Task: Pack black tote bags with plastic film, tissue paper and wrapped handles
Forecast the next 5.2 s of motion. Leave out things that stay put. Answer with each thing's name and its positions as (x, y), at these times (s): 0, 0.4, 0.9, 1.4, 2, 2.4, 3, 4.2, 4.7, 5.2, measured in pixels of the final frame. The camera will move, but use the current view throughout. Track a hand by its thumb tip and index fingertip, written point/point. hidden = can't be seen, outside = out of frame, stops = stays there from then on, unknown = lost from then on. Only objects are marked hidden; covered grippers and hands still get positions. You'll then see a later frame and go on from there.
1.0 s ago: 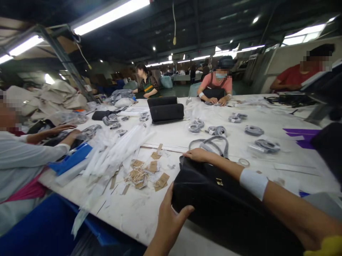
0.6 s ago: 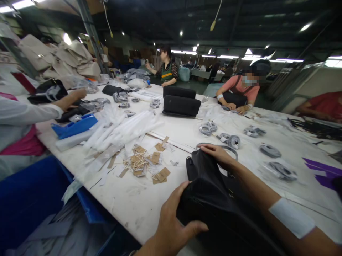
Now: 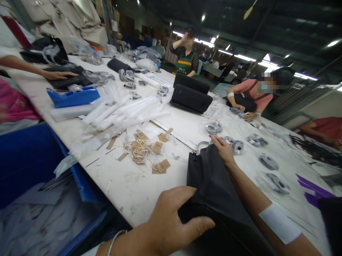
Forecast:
black tote bag with wrapped handles: (222, 203) (217, 205) (226, 212) (233, 218) (218, 220) (209, 231) (226, 241) outside outside outside
left hand: (214, 223)/(204, 204) (221, 219)/(203, 196) (226, 224)/(214, 200) (235, 235)/(216, 201) (181, 229)/(176, 200) (173, 220)/(169, 207) (166, 232)/(166, 215) (180, 255)/(175, 223) (180, 251)/(179, 217) (180, 230)/(194, 236)
right hand: (211, 137)/(210, 136) (199, 144)/(196, 145) (220, 164)/(200, 165) (207, 157)/(199, 169) (155, 187)/(163, 194) (154, 191)/(151, 189) (233, 199)/(218, 193) (164, 198)/(158, 200) (171, 185)/(167, 189) (166, 195)/(166, 200)

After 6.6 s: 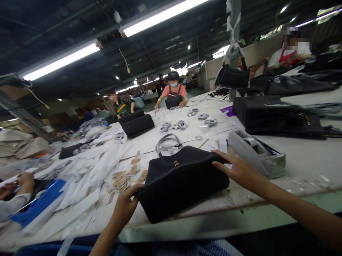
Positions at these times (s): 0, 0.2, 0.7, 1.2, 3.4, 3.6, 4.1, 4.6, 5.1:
black tote bag with wrapped handles: (183, 181) (182, 180) (184, 179) (184, 179) (183, 163) (181, 162) (178, 164) (182, 166) (182, 167)
left hand: (138, 193)/(146, 187) (139, 192)/(147, 186) (147, 195)/(146, 188) (155, 178)/(156, 175) (204, 201)/(211, 204) (166, 203)/(168, 202) (153, 184)/(153, 184) (152, 184)/(152, 181) (156, 173)/(153, 170)
right hand: (213, 162)/(211, 150) (207, 167)/(199, 154) (204, 167)/(201, 161) (192, 161)/(190, 160) (174, 182)/(161, 182) (174, 180)/(160, 178) (192, 153)/(189, 140) (207, 154)/(207, 143) (201, 154)/(202, 148)

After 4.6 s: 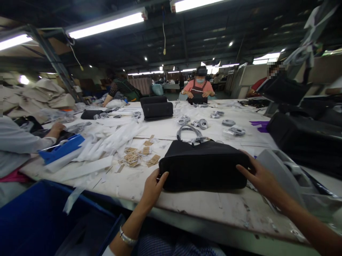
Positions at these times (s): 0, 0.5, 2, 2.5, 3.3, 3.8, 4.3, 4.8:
black tote bag with wrapped handles: (203, 166) (202, 167) (204, 173) (199, 176) (200, 180) (197, 176) (192, 171) (190, 171)
left hand: (167, 171)/(166, 169) (173, 162)/(169, 158) (182, 167)/(172, 164) (182, 164)/(172, 169) (170, 166)/(168, 165) (182, 167)/(180, 160) (195, 182)/(194, 166) (167, 159)/(169, 156)
right hand: (236, 163)/(237, 151) (229, 161)/(229, 154) (225, 153)/(229, 161) (230, 158)/(231, 162) (228, 167)/(229, 167) (214, 185)/(209, 168) unknown

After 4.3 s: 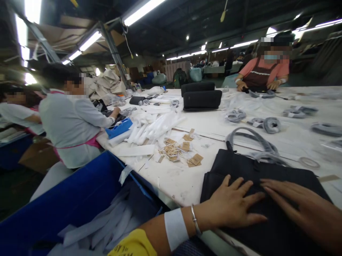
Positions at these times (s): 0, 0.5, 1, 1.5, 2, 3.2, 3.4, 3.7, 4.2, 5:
black tote bag with wrapped handles: (262, 199) (251, 194) (254, 183) (274, 199) (300, 229) (280, 215) (282, 218) (278, 210) (271, 200) (297, 152)
white foam roll: hidden hidden (167, 119) (217, 104) (265, 178) hidden hidden hidden hidden hidden
short tissue paper strip: hidden hidden hidden (257, 60) hidden (153, 188) (153, 188) (153, 188) (153, 188) (285, 42)
left hand: (269, 220)/(265, 193) (220, 170)/(223, 165) (167, 126)/(164, 124) (196, 121)/(196, 115) (232, 174)/(233, 171) (212, 182)/(206, 172) (223, 186)/(229, 171) unknown

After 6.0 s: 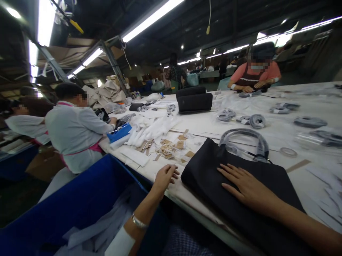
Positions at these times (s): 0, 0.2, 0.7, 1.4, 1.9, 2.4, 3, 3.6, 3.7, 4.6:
short tissue paper strip: (174, 155) (177, 158) (181, 154) (205, 168) (216, 177) (214, 176) (215, 176) (216, 177) (214, 176) (207, 170)
long tissue paper strip: hidden hidden hidden (325, 203) (325, 203) outside outside outside (315, 192) (273, 204)
left hand: (178, 165)/(180, 171) (186, 155)/(187, 163) (184, 149)/(183, 152) (224, 178)/(230, 176) (238, 242)/(247, 194) (228, 224)/(245, 193) (227, 219)/(246, 193) (237, 228)/(250, 193) (241, 232)/(249, 191) (234, 193)/(244, 185)
right hand: (223, 187)/(217, 170) (223, 188)/(216, 170) (222, 187)/(216, 170) (228, 183)/(220, 172) (332, 235)/(308, 213) (341, 249)/(330, 229) unknown

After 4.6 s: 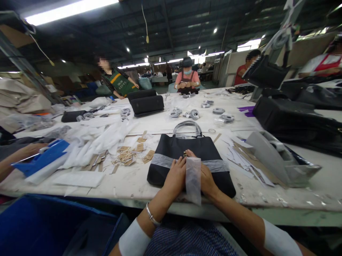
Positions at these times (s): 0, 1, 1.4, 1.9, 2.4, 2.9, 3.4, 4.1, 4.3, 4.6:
short tissue paper strip: (166, 161) (164, 157) (164, 157) (170, 154) (160, 137) (125, 134) hidden hidden hidden hidden
long tissue paper strip: (206, 166) (200, 163) (201, 164) (203, 164) (202, 163) (200, 164) (195, 162) (192, 163) (194, 162) (197, 163)
left hand: (187, 171)/(192, 162) (179, 166)/(178, 162) (176, 164)/(176, 165) (174, 156)/(174, 149) (160, 137)/(161, 136) (170, 171)/(173, 163) (153, 162)/(160, 157) (138, 149)/(138, 151) (132, 147)/(134, 145) (165, 151)/(167, 147)
right hand: (192, 163)/(187, 150) (186, 160)/(181, 150) (185, 162)/(182, 150) (182, 164)/(175, 158) (180, 164)/(174, 158) (180, 164)/(175, 157) (170, 174)/(168, 161) unknown

